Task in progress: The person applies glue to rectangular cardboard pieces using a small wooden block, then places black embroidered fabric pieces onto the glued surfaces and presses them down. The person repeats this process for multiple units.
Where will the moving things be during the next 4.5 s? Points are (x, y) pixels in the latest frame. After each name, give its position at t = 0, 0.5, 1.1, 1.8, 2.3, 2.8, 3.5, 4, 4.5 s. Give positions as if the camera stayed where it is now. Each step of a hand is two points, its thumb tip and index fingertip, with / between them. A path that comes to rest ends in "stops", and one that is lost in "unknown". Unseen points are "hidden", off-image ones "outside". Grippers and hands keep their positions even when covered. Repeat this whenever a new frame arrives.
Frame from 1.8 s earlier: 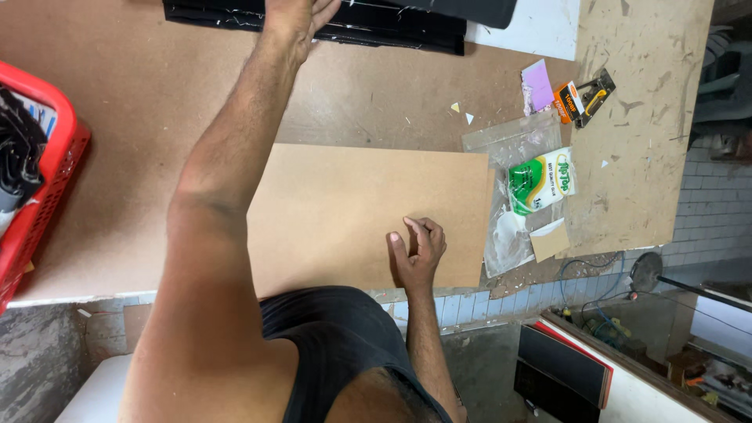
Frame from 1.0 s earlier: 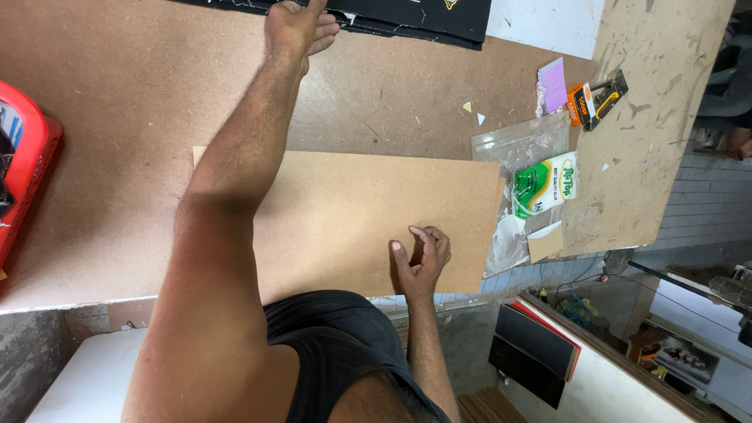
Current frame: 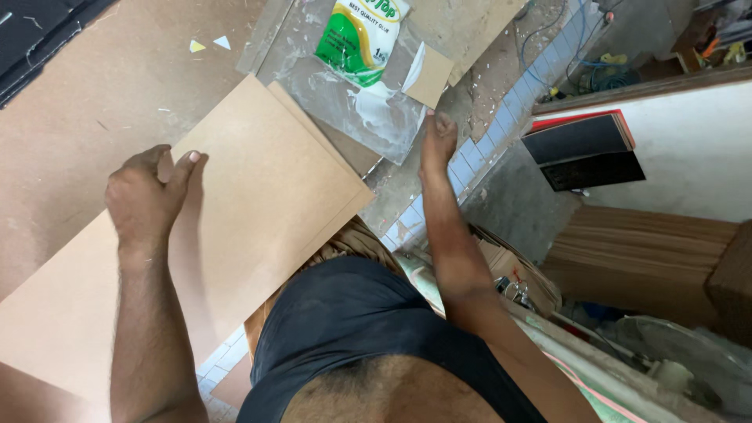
rectangular brown cardboard sheet: (194, 241) (182, 249) (192, 249) (205, 260) (236, 223) (223, 237) (228, 238) (225, 237) (203, 245)
small wooden glue spreader: (429, 76) (439, 76) (384, 103) (434, 160) (374, 250) (253, 302) (194, 394) (245, 348) (342, 267)
left hand: (199, 154)/(163, 150) (202, 175)/(159, 168) (217, 188)/(165, 184) (130, 286)/(102, 278) (127, 315)/(83, 319) (139, 282)/(77, 276) (137, 271)/(69, 263) (130, 270)/(61, 262) (187, 328)/(164, 314)
right hand: (426, 111)/(438, 110) (439, 82)/(438, 78) (404, 109)/(390, 99) (446, 165)/(432, 161) (376, 274)/(372, 258) (284, 314)/(259, 311) (224, 388)/(210, 384) (256, 372)/(249, 360) (350, 287)/(346, 275)

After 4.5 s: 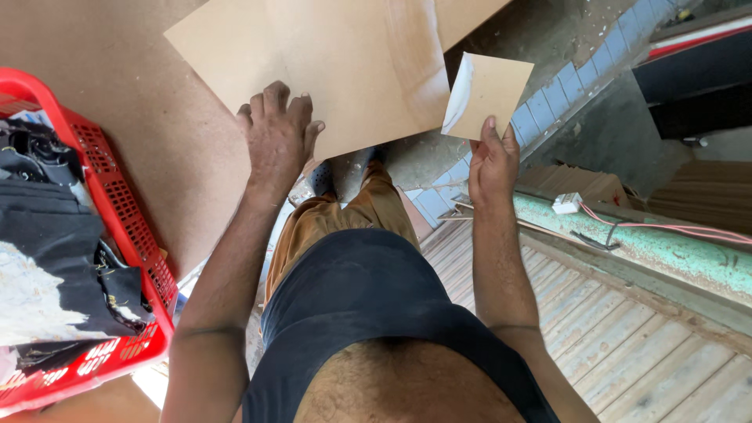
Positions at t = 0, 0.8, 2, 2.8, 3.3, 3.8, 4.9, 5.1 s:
rectangular brown cardboard sheet: (347, 47) (360, 15) outside (382, 62) (356, 62) (346, 64) (363, 77) (360, 79)
small wooden glue spreader: (486, 98) (405, 170) (420, 141) outside outside (503, 57) (451, 46) (301, 203)
left hand: (322, 127)/(305, 105) (333, 123)/(328, 92) (318, 129)/(325, 117) (332, 198)/(287, 160) (320, 205)/(268, 189) (317, 203)/(265, 186) (254, 144)/(252, 149) (252, 145)/(250, 150)
right hand: (492, 120)/(487, 110) (433, 179)/(423, 161) (433, 161)/(426, 151) (595, 5)/outside outside (528, 77)/(517, 61) (436, 87)/(434, 88) (340, 206)/(331, 194)

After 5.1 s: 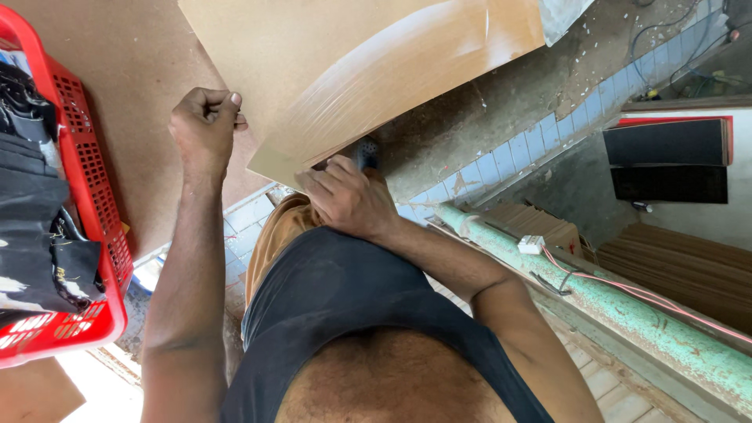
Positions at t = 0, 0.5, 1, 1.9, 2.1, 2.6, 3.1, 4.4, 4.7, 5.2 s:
rectangular brown cardboard sheet: (358, 53) (346, 44) (338, 38) (334, 42) (328, 42) (277, 78) (371, 6) (396, 38) (400, 38) (413, 44)
small wooden glue spreader: (280, 165) outside (407, 3) (336, 131) (384, 120) (527, 104) (608, 101) (488, 66) (375, 142) (408, 141)
left hand: (234, 95)/(230, 101) (233, 92)/(229, 95) (237, 89)/(232, 93) (214, 95)/(204, 99) (201, 101)/(196, 107) (143, 147)/(158, 144) (394, 146)/(400, 145) (353, 100)/(334, 50) (348, 90)/(336, 48) (343, 81)/(342, 48)
right hand: (321, 174)/(314, 161) (416, 30)/(421, 21) (404, 36)/(405, 26) (357, 156)/(354, 146) (403, 146)/(397, 136) (533, 131)/(521, 127) (615, 128)/(600, 117) (487, 117)/(491, 99) (406, 154)/(400, 141) (433, 166)/(430, 160)

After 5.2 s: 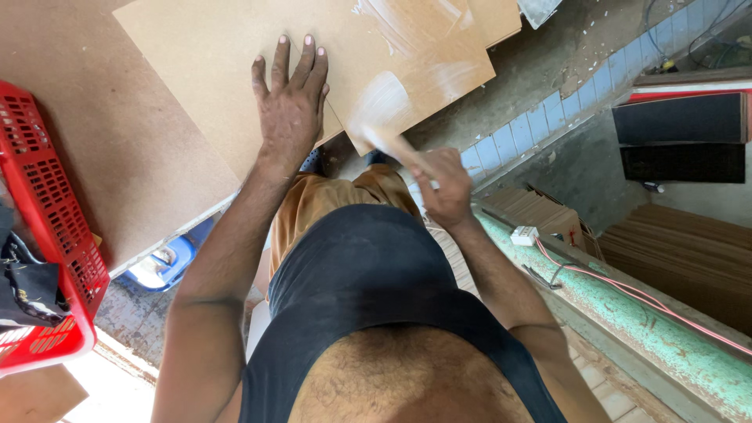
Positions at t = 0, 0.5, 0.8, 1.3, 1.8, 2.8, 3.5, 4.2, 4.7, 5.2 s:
rectangular brown cardboard sheet: (394, 47) (373, 61) (341, 45) (325, 44) (323, 66) (332, 72) (312, 59) (308, 57) (330, 67) (354, 62)
small wooden glue spreader: (394, 147) (537, 93) (526, 28) (521, 12) (494, 45) (367, 152) (441, 25) outside stops
left hand: (326, 88)/(323, 55) (319, 168)/(242, 102) (291, 194)/(245, 148) (278, 195)/(232, 176) (277, 190)/(225, 175) (269, 194)/(210, 187) (273, 192)/(217, 177) (273, 193)/(221, 181) (282, 198)/(222, 187) (287, 202)/(225, 187)
right hand: (420, 171)/(416, 165) (546, 114)/(538, 103) (546, 48)/(539, 34) (542, 33)/(533, 27) (520, 70)/(517, 56) (394, 144)/(401, 143) (483, 49)/(472, 39) (556, 24)/outside (502, 69)/(525, 54) (504, 78)/(520, 63)

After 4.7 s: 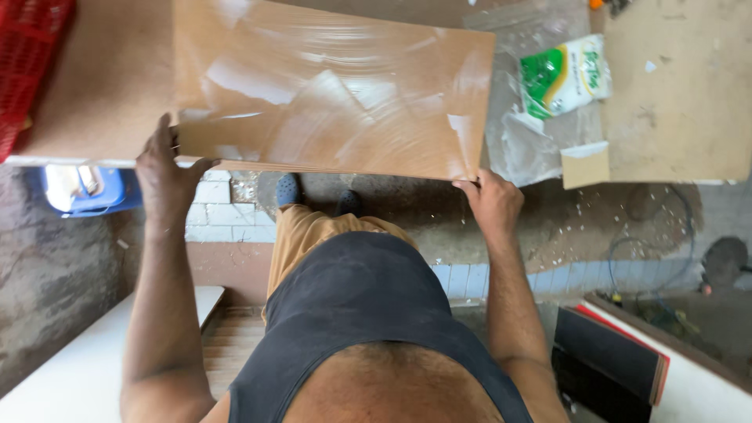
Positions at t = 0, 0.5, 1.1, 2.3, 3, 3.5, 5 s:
rectangular brown cardboard sheet: (329, 94) (349, 105) (367, 75) stops
left hand: (217, 162)/(168, 116) (218, 168)/(171, 117) outside outside outside outside outside
right hand: (454, 180)/(477, 180) (454, 189)/(472, 186) (451, 226)/(466, 197) (142, 69)/(166, 47) outside outside outside

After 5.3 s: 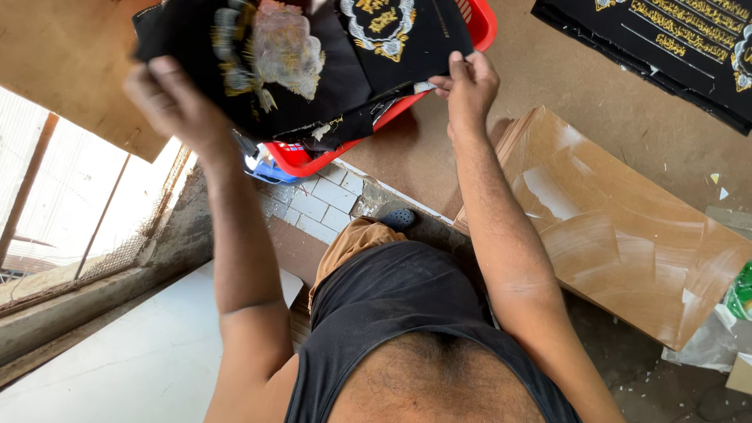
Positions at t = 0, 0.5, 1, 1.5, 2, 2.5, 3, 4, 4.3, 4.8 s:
black fabric piece with gold embroidery: (294, 59) (285, 51) (269, 46) (264, 17) (392, 60) (705, 149) (624, 230) outside (521, 368) (538, 252)
left hand: (168, 67)/(169, 66) (349, 113)/(326, 91) (365, 102)/(349, 94) (244, 52)/(242, 59) (439, 171)/(393, 150) (415, 71)/(420, 47) (437, 117)/(432, 103) outside/(391, 421) (408, 305)/(394, 286) (444, 141)/(434, 141)
right hand: (459, 56)/(453, 62) (467, 84)/(495, 64) (500, 173)/(510, 161) (516, 178)/(529, 165) (389, 138)/(407, 89) unknown

